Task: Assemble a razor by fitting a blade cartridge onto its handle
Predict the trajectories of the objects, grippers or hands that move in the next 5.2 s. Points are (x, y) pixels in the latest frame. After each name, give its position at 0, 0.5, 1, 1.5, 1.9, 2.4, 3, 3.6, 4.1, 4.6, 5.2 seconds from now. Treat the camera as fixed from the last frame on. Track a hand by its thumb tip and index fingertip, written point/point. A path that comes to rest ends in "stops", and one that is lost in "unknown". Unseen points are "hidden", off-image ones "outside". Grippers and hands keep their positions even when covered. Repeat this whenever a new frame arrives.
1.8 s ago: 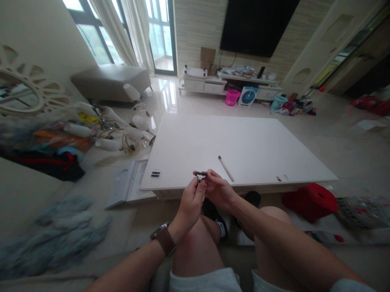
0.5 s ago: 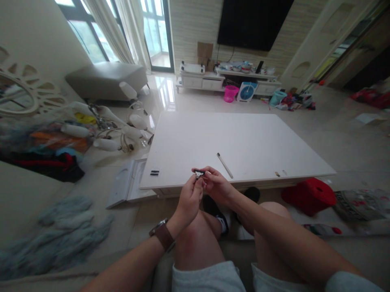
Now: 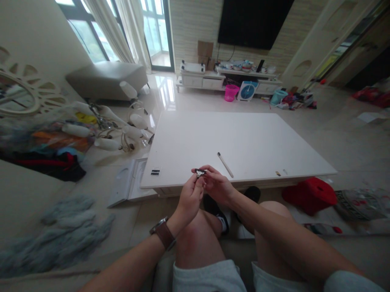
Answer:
silver and black razor: (199, 176) (199, 175) (200, 176) (199, 176) (197, 180) (200, 186) (213, 169) (214, 175) (209, 171) (208, 169) (208, 168)
left hand: (205, 176)/(205, 182) (204, 176)/(204, 182) (206, 176)/(205, 181) (206, 174)/(203, 181) (199, 175)/(199, 183) (202, 180)/(204, 184) (213, 184)/(210, 185) (214, 185)/(209, 186) (206, 175)/(209, 186) (208, 178)/(207, 182) (211, 181)/(206, 182)
right hand: (205, 173)/(203, 170) (205, 172)/(201, 170) (206, 172)/(204, 173) (205, 173)/(202, 171) (202, 177)/(197, 173) (199, 176)/(190, 178) (218, 160)/(208, 162) (213, 171)/(208, 172) (210, 172)/(202, 171) (207, 169)/(203, 170) (206, 171)/(207, 174)

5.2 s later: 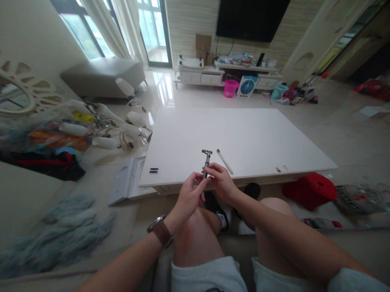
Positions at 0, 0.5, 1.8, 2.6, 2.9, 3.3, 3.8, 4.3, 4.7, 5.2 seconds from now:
left hand: (209, 179)/(205, 180) (208, 178)/(204, 180) (205, 187)/(204, 183) (206, 187)/(205, 184) (207, 185)/(205, 184) (207, 181)/(204, 184) stops

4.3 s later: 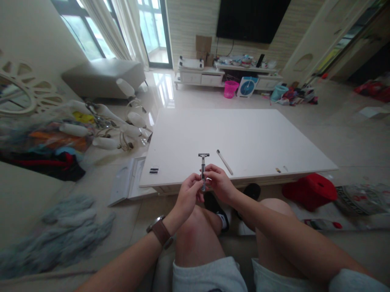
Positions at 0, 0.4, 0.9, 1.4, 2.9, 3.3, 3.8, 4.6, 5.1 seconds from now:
silver and black razor: (204, 170) (203, 170) (203, 171) (202, 171) (203, 174) (205, 176) stops
left hand: (206, 180)/(202, 184) (205, 180)/(202, 183) (205, 180)/(202, 183) (205, 180)/(202, 183) (211, 183)/(206, 187) (211, 187)/(208, 189) (212, 191)/(204, 194) (213, 194)/(209, 194) (213, 192)/(207, 196)

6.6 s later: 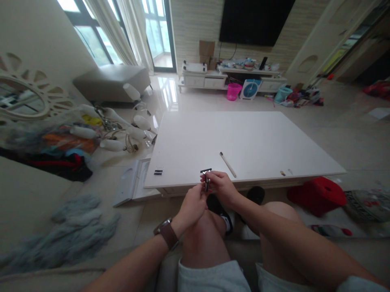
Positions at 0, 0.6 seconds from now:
left hand: (207, 192)/(211, 191) (214, 194)/(212, 192)

